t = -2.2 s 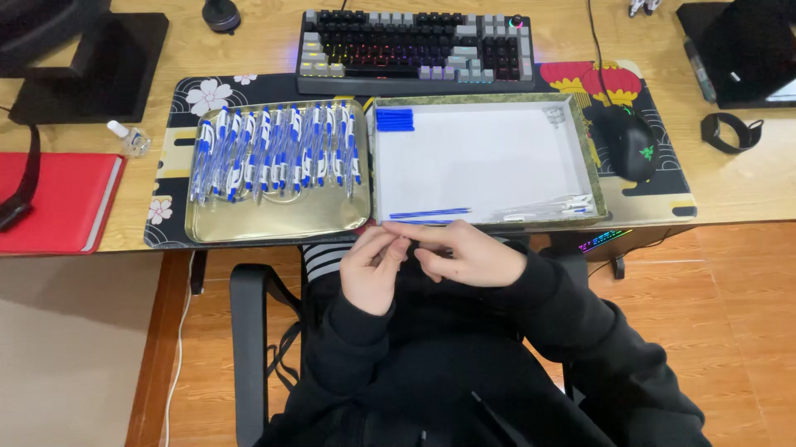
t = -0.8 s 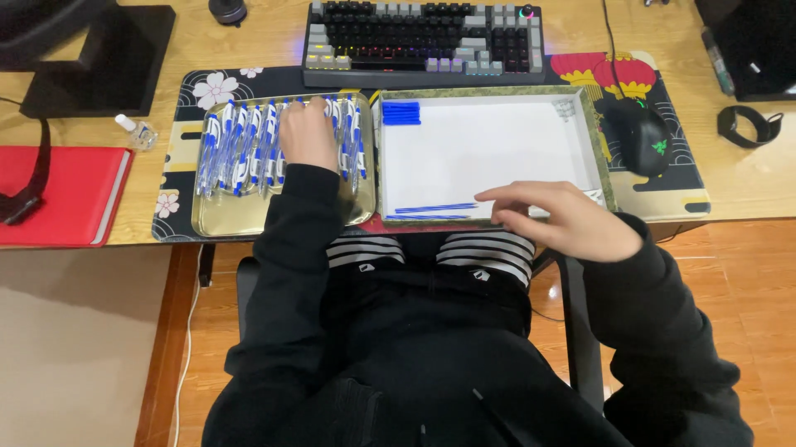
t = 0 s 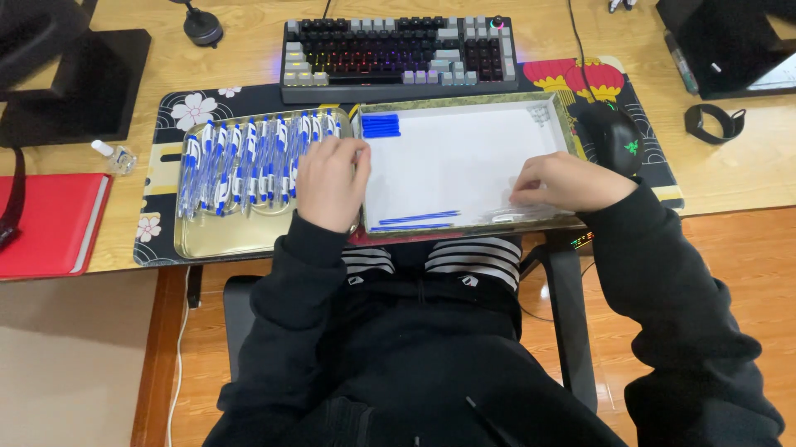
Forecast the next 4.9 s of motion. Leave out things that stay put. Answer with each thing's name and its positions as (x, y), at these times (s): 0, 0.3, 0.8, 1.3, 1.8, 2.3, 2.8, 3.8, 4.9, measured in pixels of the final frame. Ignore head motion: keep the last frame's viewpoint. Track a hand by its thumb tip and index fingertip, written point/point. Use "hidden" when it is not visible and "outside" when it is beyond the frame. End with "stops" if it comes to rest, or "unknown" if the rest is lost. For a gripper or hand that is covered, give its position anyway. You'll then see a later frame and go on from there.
clear pen barrel with white clip: hidden (530, 206) (498, 171) (442, 181) (357, 215) (363, 212) (366, 214) (366, 213) (366, 203)
left hand: (365, 151)/(365, 153) (392, 175)/(392, 175) (404, 185)/(407, 183) (435, 215)/(440, 200) (364, 234)/(371, 221) (370, 240)/(375, 228) (373, 241)/(381, 231) (373, 240)/(381, 229) (359, 233)/(364, 213)
right hand: (513, 201)/(513, 199) (521, 206)/(514, 203) (510, 171)/(504, 168) (467, 188)/(456, 183) (495, 185)/(497, 182) (505, 148)/(513, 129) (514, 152)/(525, 134) (508, 154)/(510, 134) (530, 151)/(528, 154)

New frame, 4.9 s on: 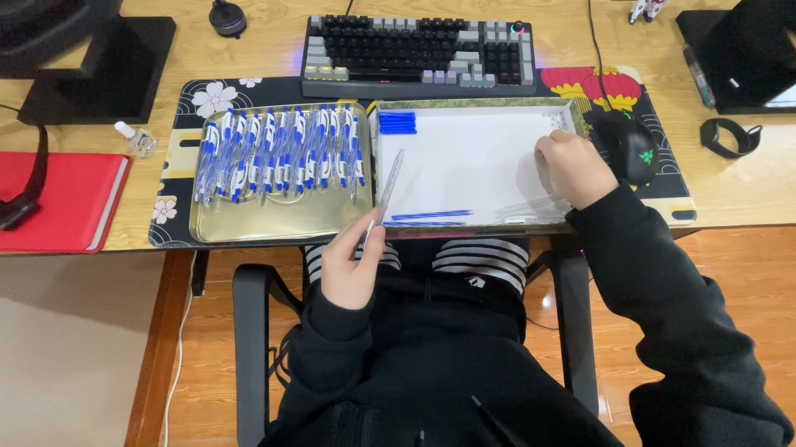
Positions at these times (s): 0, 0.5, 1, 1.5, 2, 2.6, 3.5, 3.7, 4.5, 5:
clear pen barrel with white clip: (387, 195) (400, 254) (431, 266) (420, 259) (424, 262) (413, 249) (402, 243) (407, 245) (397, 253) (389, 245)
thin blue ink refill: hidden hidden hidden hidden (437, 215) (428, 216) (430, 174) (438, 196) (450, 206) hidden
small metal spring: hidden (510, 151) (437, 253) hidden hidden hidden hidden hidden hidden hidden
left hand: (378, 224)/(384, 206) (373, 240)/(382, 244) (451, 272)/(443, 260) (436, 262)/(441, 251) (440, 263)/(443, 250) (423, 249)/(431, 236) (415, 244)/(421, 223) (420, 246)/(428, 230) (418, 247)/(421, 242) (409, 237)/(404, 227)
right hand: (547, 156)/(545, 159) (517, 152)/(512, 148) (444, 257)/(432, 253) (446, 260)/(437, 260) (448, 258)/(439, 259) (434, 224)/(433, 214) (446, 204)/(426, 145) (442, 218)/(427, 146) (456, 204)/(467, 167) (416, 199)/(398, 194)

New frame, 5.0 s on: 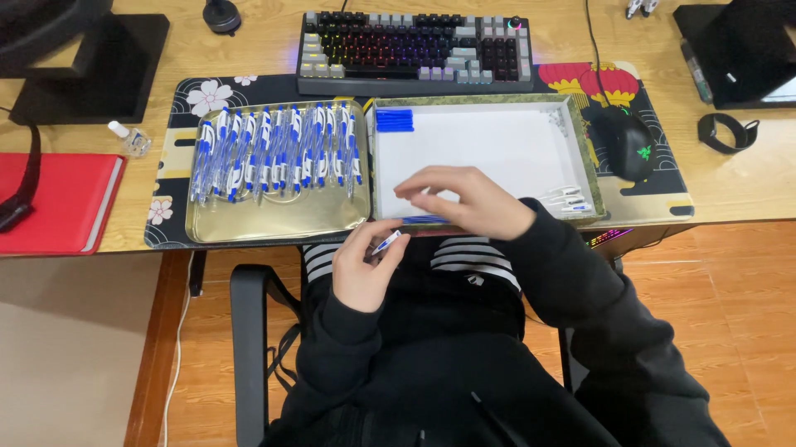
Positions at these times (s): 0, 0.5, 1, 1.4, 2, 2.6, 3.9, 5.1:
clear pen barrel with white clip: (386, 243) (386, 245) (387, 246) (387, 247) (387, 247) (375, 248) (398, 253) (403, 258)
blue pen plunger: hidden hidden (390, 132) (391, 132) (412, 159) (403, 222) (423, 236) (419, 244)
left hand: (405, 235)/(400, 225) (407, 237)/(403, 230) (409, 239)/(405, 233) (409, 239)/(405, 232) (408, 239)/(404, 232) (395, 231)/(398, 226) (415, 245)/(415, 236) (420, 250)/(421, 237)
right hand: (412, 197)/(393, 192) (402, 171)/(391, 142) (401, 162)/(395, 136) (404, 148)/(403, 133) (425, 161)/(416, 152) (411, 221)/(398, 220) (423, 238)/(416, 234) (427, 242)/(433, 229)

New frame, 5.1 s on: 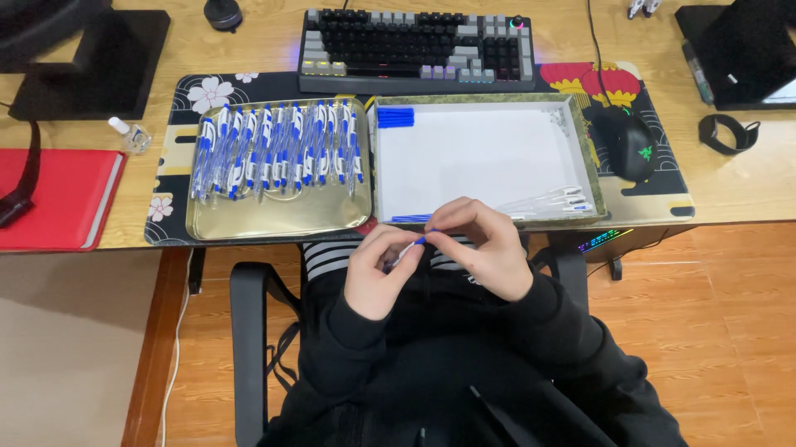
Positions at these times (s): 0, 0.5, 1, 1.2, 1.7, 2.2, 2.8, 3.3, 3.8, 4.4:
clear pen barrel with white clip: (403, 255) (410, 254) (363, 232) (307, 185) (328, 110) hidden hidden hidden hidden hidden
blue pen plunger: (419, 241) (421, 248) (375, 218) (365, 174) (346, 84) hidden hidden hidden hidden hidden
left hand: (420, 247)/(421, 234) (425, 252)/(424, 239) (371, 229)/(379, 223) (312, 192)/(310, 170) (326, 114)/(317, 89) (324, 135)/(324, 124) (343, 160)/(333, 149) (353, 167)/(340, 162) (359, 200)/(359, 175) (360, 187)/(358, 167)
right hand: (427, 239)/(434, 226) (430, 246)/(423, 245) (493, 231)/(475, 213) (507, 230)/(489, 213) (504, 231)/(488, 223) (497, 232)/(481, 229) (498, 235)/(483, 235) (503, 234)/(487, 233) (514, 230)/(499, 231) (549, 186)/(539, 175)

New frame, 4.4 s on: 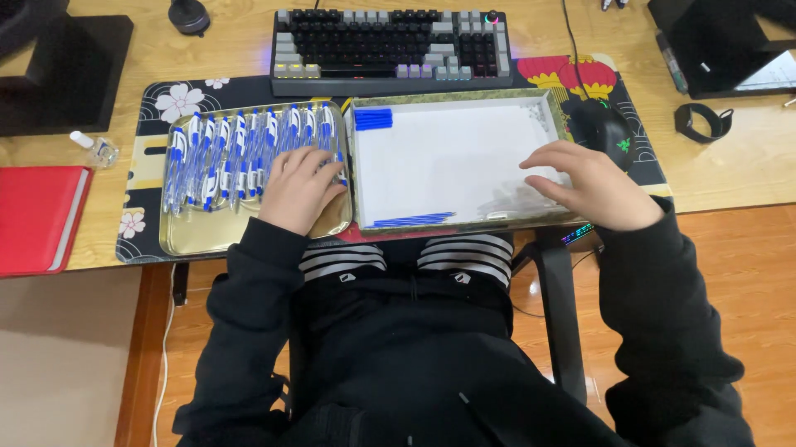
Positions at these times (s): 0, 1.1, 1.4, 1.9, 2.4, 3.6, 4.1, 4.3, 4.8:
clear pen barrel with white clip: hidden (465, 216) (438, 220) (443, 227) (442, 226) (460, 272) (443, 276) (401, 259) (410, 258)
small metal spring: hidden hidden hidden hidden hidden hidden (494, 150) (465, 187) (424, 251)
left hand: (343, 187)/(339, 168) (443, 248)/(439, 212) (420, 252)/(423, 236) (421, 254)/(424, 238) (421, 255)/(424, 240) (436, 280)/(429, 264) (414, 271)/(408, 261) (415, 264)/(408, 259) (423, 259)/(413, 249)
right hand: (532, 180)/(522, 168) (457, 234)/(449, 216) (485, 158)/(481, 135) (501, 150)/(524, 123) (515, 134)/(532, 122) (542, 147)/(540, 148) (506, 152)/(492, 144) (474, 186)/(459, 178) (431, 250)/(418, 246)

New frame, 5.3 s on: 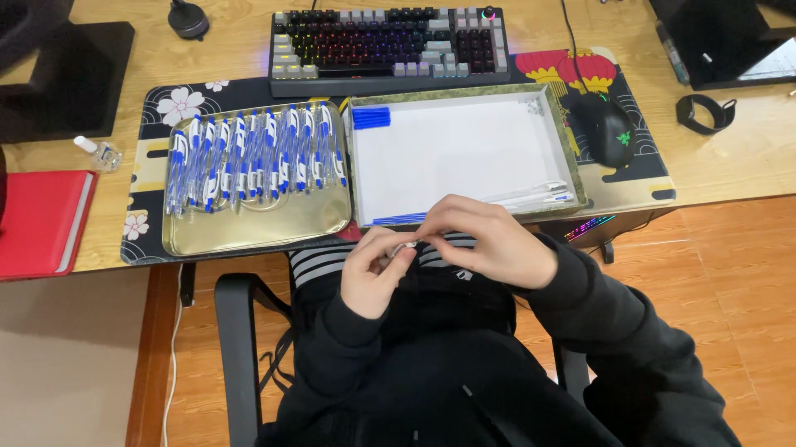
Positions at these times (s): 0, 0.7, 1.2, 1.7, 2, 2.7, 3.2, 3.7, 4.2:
clear pen barrel with white clip: (402, 250) (407, 250) (405, 256) (402, 253) (402, 254) (377, 248) (354, 245) stops
thin blue ink refill: (410, 216) (410, 216) (396, 217) (397, 199) (379, 189) (394, 218) (372, 212) (381, 208) (382, 207)
left hand: (410, 247)/(413, 233) (419, 249)/(419, 234) (422, 254)/(420, 241) (417, 251)/(417, 238) (418, 252)/(418, 236) (398, 237)/(395, 229) (374, 228)/(370, 220) stops
right hand: (431, 239)/(417, 239) (411, 224)/(407, 217) (409, 219)/(411, 215) (408, 204)/(408, 200) (403, 198)/(375, 156) (427, 193)/(424, 179) (413, 183)/(408, 172) (422, 181)/(414, 172) (418, 179)/(408, 169)

